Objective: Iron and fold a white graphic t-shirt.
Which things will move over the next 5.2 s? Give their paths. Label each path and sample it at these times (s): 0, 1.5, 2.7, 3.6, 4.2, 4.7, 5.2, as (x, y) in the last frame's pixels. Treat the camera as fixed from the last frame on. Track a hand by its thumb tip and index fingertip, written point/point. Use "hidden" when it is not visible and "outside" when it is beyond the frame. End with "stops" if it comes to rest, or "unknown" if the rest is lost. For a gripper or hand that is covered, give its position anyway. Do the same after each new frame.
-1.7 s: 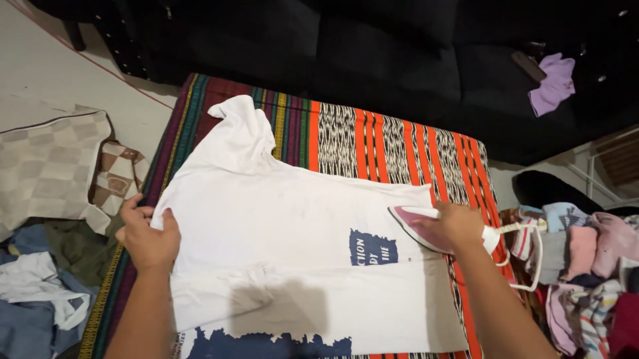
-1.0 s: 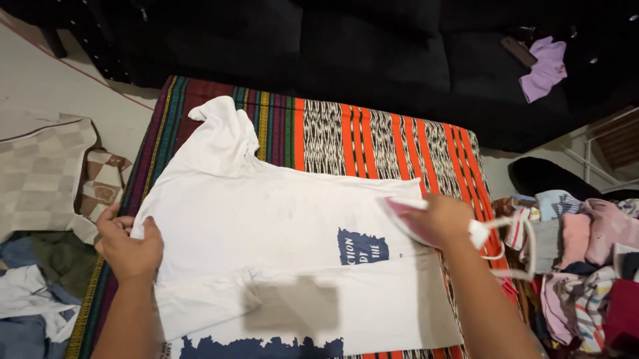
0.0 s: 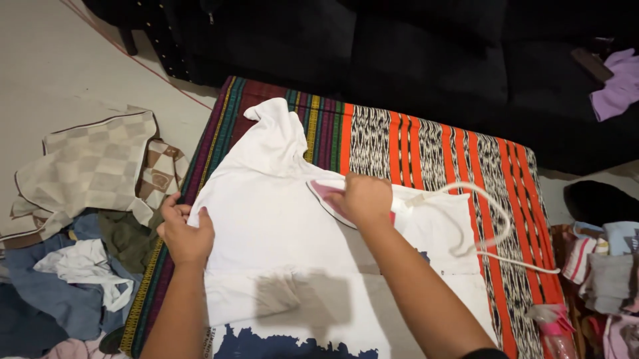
white graphic t-shirt: (324, 254) (346, 256) (336, 288) (331, 310) (337, 308) (335, 307) (341, 303)
pink and white iron: (354, 204) (526, 212) stops
left hand: (204, 213)/(177, 194) (246, 132)/(240, 131) (166, 298)/(171, 257) outside (210, 223)/(189, 218) (170, 222)/(160, 225) outside/(189, 358)
right hand: (320, 202)/(348, 194) (443, 210)/(443, 196) (477, 291)/(484, 287) (466, 343)/(468, 331) (436, 265)/(440, 259) (442, 268)/(451, 263) (287, 344)/(288, 337)

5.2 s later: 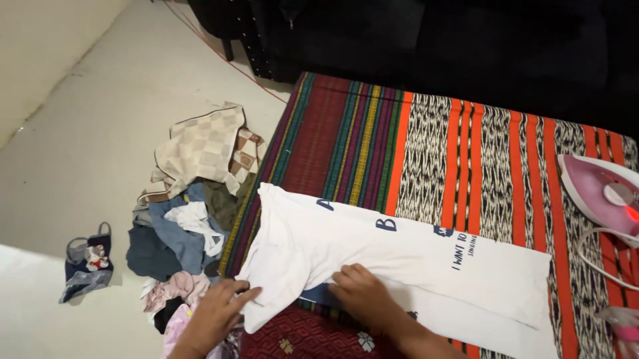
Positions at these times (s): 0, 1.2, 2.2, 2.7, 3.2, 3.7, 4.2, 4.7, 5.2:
white graphic t-shirt: (384, 264) (393, 262) (370, 260) (370, 260) (370, 260) (370, 260) (383, 271) (396, 270) (390, 265)
pink and white iron: (611, 196) (611, 196) (591, 195) (406, 193) (314, 222) (355, 199) (493, 156) (532, 188) (538, 190)
left hand: (238, 313)/(256, 290) (275, 219)/(272, 211) (330, 259)/(323, 227) (258, 237)/(243, 230) (255, 244)/(250, 246) (255, 248)/(250, 246) (318, 208)/(318, 186) (317, 212)/(319, 203) (315, 273)/(318, 241)
right hand: (334, 295)/(336, 290) (355, 243)/(360, 240) (595, 184)/(610, 177) (385, 197)/(406, 187) (291, 220)/(312, 208) (330, 198)/(349, 187) (467, 170)/(482, 168) (513, 215)/(512, 197) (537, 276)/(566, 273)

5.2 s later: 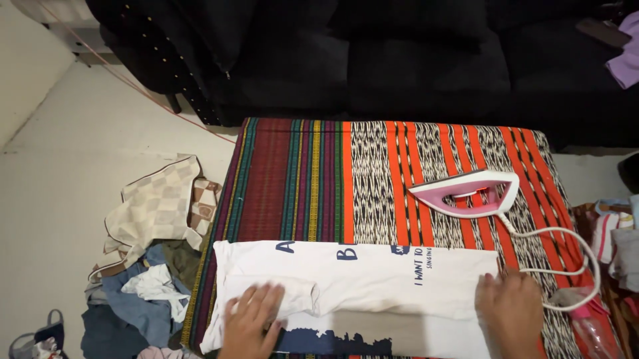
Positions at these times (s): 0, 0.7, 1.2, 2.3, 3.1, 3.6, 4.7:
white graphic t-shirt: (349, 297) (346, 291) (328, 294) (292, 293) (382, 281) (379, 288) (379, 288)
pink and white iron: (467, 194) (467, 194) (467, 194) (467, 194) (472, 193) (475, 196) outside
left hand: (279, 320)/(277, 286) (377, 310)/(367, 272) (362, 303)/(368, 274) (231, 284)/(222, 266) (312, 312)/(308, 307) (310, 322)/(307, 320) (304, 323)/(302, 323)
right hand: (486, 276)/(509, 268) (475, 304)/(502, 308) unknown

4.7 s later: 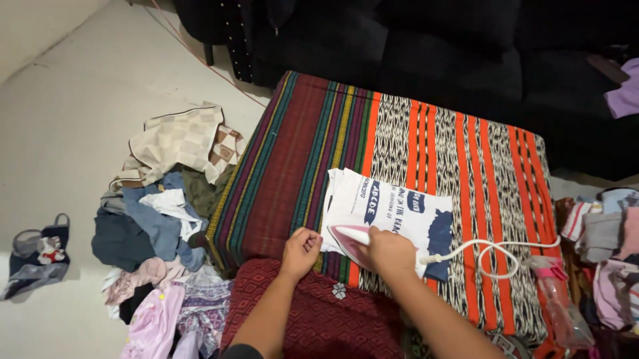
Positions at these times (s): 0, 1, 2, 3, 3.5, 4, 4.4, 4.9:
pink and white iron: (373, 249) (385, 262) (345, 196) (410, 254) (456, 266) (511, 199) (503, 210) (503, 210)
right hand: (351, 244)/(374, 241) (362, 260)/(379, 256) (346, 173)/(355, 177) (412, 229)/(430, 242) (447, 235)/(460, 251) (484, 208)/(491, 199) (461, 215)/(469, 210) (443, 207)/(437, 210)

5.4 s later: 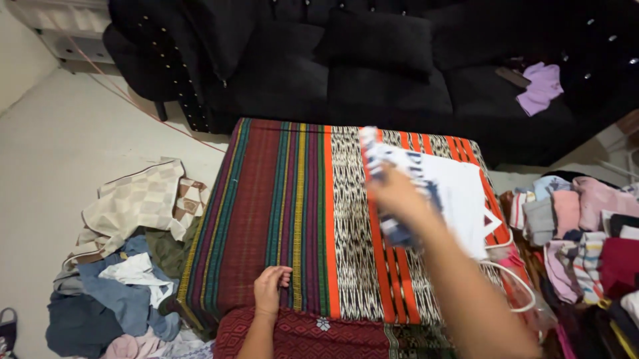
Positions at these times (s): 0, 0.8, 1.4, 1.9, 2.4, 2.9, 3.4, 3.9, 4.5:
white graphic t-shirt: (429, 197) (346, 245) stops
pink and white iron: (491, 221) (458, 213) (437, 222) (397, 224) (412, 232) (406, 263) (415, 221) (460, 207) (457, 214)
left hand: (279, 269)/(289, 270) (296, 277)/(281, 254) (293, 276)/(287, 252) (293, 276)/(287, 252) (294, 278)/(287, 254) (294, 277)/(288, 253) (294, 279)/(289, 254) (296, 270)/(287, 251) (299, 266)/(292, 254)
right hand: (368, 190)/(376, 170) (438, 227)/(440, 221) (421, 201)/(446, 209) (375, 210)/(399, 214) (392, 215)/(416, 221) (390, 245)/(416, 259) (397, 207)/(420, 215) (436, 215)/(443, 212) (351, 324)/(343, 323)

